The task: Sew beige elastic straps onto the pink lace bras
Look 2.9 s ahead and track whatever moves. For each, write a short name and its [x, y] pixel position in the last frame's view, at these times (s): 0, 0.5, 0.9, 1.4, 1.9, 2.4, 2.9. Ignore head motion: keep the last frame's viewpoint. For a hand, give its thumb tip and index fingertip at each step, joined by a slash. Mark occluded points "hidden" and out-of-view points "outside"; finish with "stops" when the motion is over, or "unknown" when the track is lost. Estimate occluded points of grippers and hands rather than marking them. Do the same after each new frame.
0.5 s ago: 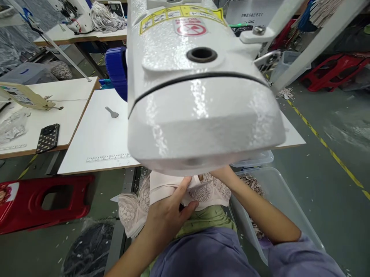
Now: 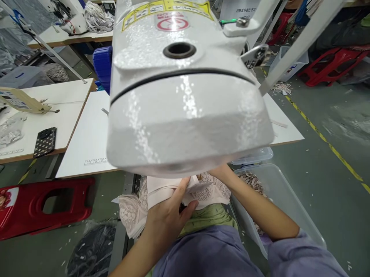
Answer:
pink lace bra: [172, 192] [176, 192] [179, 192] [183, 191] [190, 188] [195, 206] [188, 209]
left hand: [191, 198]/[187, 174] [188, 201]/[184, 175] [184, 203]/[180, 176] [190, 202]/[180, 175] [187, 202]/[174, 175] [230, 263]/[225, 223] [208, 224]/[213, 224]

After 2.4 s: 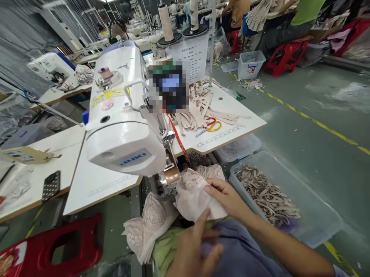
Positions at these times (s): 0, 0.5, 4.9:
pink lace bra: [182, 202] [176, 205] [144, 227]
left hand: [218, 241]/[209, 210] [192, 212]/[196, 211] [158, 233]/[158, 250]
right hand: [203, 188]/[202, 193] [205, 208]/[209, 214] [166, 244]/[160, 227]

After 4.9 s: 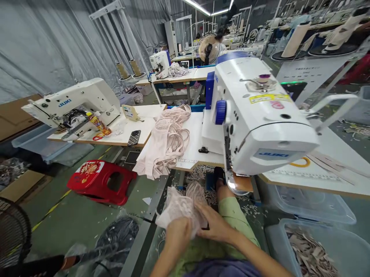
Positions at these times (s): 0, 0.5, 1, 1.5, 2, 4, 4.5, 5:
pink lace bra: [182, 208] [253, 238] [229, 214] [234, 218] [238, 219] [225, 202] [225, 204] [225, 207]
beige elastic strap: hidden hidden hidden [285, 143] [274, 204] hidden [256, 212] [256, 214]
left hand: [192, 222]/[188, 235] [252, 216]/[248, 220] [249, 219]/[243, 229] [256, 216]/[250, 206] [281, 221]/[283, 240] [244, 190]/[249, 188] [255, 225]/[261, 226] [257, 226]/[262, 228]
right hand: [197, 237]/[193, 217] [267, 211]/[261, 205] [246, 138]/[249, 138] [277, 148]/[273, 154] [272, 201]/[266, 207] unknown

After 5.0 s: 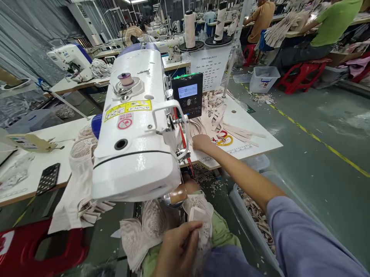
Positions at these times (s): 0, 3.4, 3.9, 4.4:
pink lace bra: [168, 227] [164, 232] [165, 231] [172, 220]
left hand: [197, 231]/[204, 227] [176, 200]/[184, 195] [175, 201]/[184, 198] [172, 205]/[180, 198]

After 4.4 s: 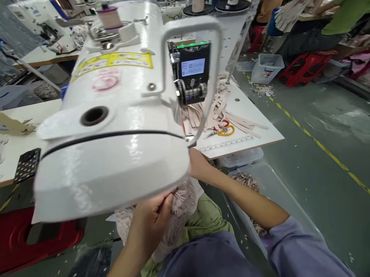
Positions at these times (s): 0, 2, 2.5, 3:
pink lace bra: [171, 212] [147, 217] [143, 225] [169, 205]
left hand: [171, 196]/[179, 189] [188, 201]/[184, 184] [184, 203]/[183, 186] [157, 195]/[160, 201]

